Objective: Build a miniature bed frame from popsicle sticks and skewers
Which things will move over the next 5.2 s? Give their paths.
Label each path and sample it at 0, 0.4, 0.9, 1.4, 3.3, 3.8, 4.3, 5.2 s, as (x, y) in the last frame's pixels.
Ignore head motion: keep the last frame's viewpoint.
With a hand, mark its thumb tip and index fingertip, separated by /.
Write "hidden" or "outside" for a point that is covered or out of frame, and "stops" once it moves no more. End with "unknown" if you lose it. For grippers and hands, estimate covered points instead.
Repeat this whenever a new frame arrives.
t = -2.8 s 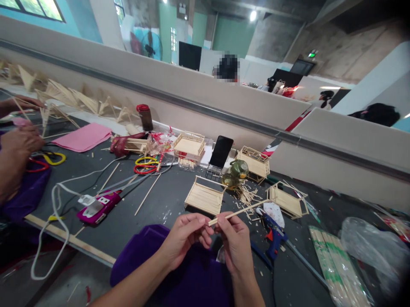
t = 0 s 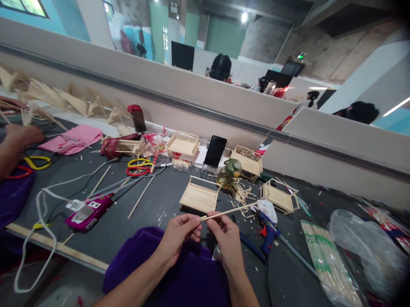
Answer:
long wooden stick: (229, 211) (225, 205) (206, 188) (142, 141) hidden hidden (171, 175) (171, 175)
glass jar with green lid: (229, 173) (229, 173) (229, 173) (229, 173) (230, 147) (230, 152) (231, 153) (231, 156)
left hand: (203, 219)/(202, 224) (198, 215)/(197, 219) (190, 209)/(191, 210) (164, 183)/(164, 181) unknown
right hand: (209, 221)/(208, 215) (219, 221)/(217, 223) (222, 222)/(216, 213) (247, 186)/(248, 174) (229, 142)/(244, 134) (229, 149)/(242, 139) (230, 151)/(241, 141) unknown

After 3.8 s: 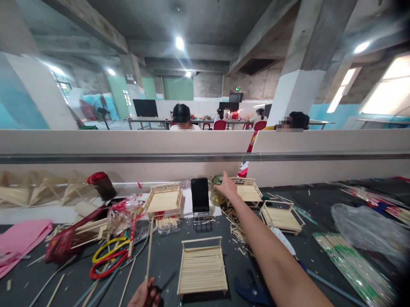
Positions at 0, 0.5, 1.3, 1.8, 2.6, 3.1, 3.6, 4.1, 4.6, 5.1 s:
long wooden stick: hidden (159, 252) (159, 252) (169, 252) (216, 257) (262, 246) (266, 245) (252, 239) (215, 239) (205, 236)

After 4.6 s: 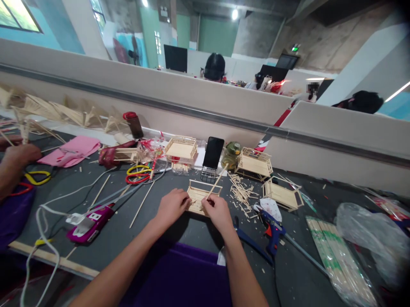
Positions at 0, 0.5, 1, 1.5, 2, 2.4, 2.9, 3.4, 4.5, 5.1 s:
long wooden stick: (215, 184) (208, 180) (216, 180) (213, 181) (218, 183) (222, 182) (261, 185) (305, 243) outside (232, 291)
left hand: (190, 199)/(188, 203) (192, 202)/(189, 206) (190, 202)/(193, 201) (190, 203)/(195, 204) (192, 204)/(195, 205) (188, 202)/(191, 202) (175, 198)/(179, 196) (189, 224)/(187, 202) (183, 296)/(185, 268) (119, 236)/(120, 232)
right hand: (205, 200)/(203, 206) (201, 196)/(200, 203) (206, 196)/(206, 204) (202, 199)/(200, 205) (204, 198)/(203, 204) (210, 199)/(209, 201) (243, 198)/(241, 195) (257, 228)/(250, 223) (239, 296)/(224, 287) (206, 296)/(194, 304)

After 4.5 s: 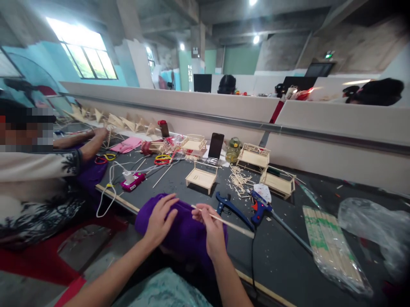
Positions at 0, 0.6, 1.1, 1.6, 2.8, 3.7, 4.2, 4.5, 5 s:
long wooden stick: (222, 221) (204, 214) (207, 195) (220, 192) (224, 162) (180, 163) (179, 162) (180, 167) (184, 180)
long wooden stick: (165, 174) (165, 174) (160, 178) (212, 191) (151, 167) stops
left hand: (175, 210)/(179, 200) (147, 183)/(147, 183) (153, 184)/(150, 189) (196, 203)/(194, 204) (183, 162)/(184, 160) (182, 159)/(183, 161) (181, 159)/(181, 159) (183, 163)/(184, 159) (186, 176)/(187, 179)
right hand: (204, 207)/(198, 206) (187, 210)/(181, 217) (190, 191)/(185, 199) (198, 193)/(196, 199) (218, 172)/(218, 174) (189, 169)/(187, 170) (192, 169)/(190, 168) (192, 172)/(189, 172) (209, 172)/(206, 175)

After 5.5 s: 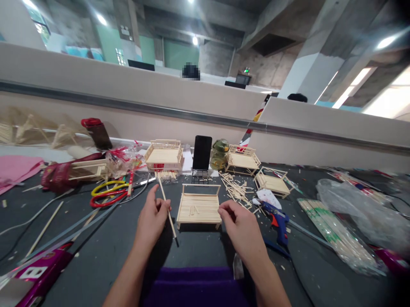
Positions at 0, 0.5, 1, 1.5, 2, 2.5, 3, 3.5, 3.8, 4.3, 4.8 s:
long wooden stick: (167, 206) (163, 204) (177, 219) (168, 244) (177, 250) (183, 258) (183, 252) (183, 248) stops
left hand: (171, 199)/(161, 186) (170, 196)/(167, 195) (185, 211)/(179, 212) (178, 203)/(177, 203) (186, 211)/(183, 202) (184, 206)/(182, 205) (185, 208)/(182, 204) (187, 208)/(183, 203) stops
right hand: (223, 209)/(218, 213) (208, 215)/(204, 220) (174, 238)/(175, 247) (158, 261)/(166, 269) (167, 272)/(174, 277) (176, 276)/(183, 283) (176, 269)/(183, 276) (177, 264)/(183, 273) (177, 264)/(183, 273) (180, 261)/(185, 270) (185, 237)/(180, 236)

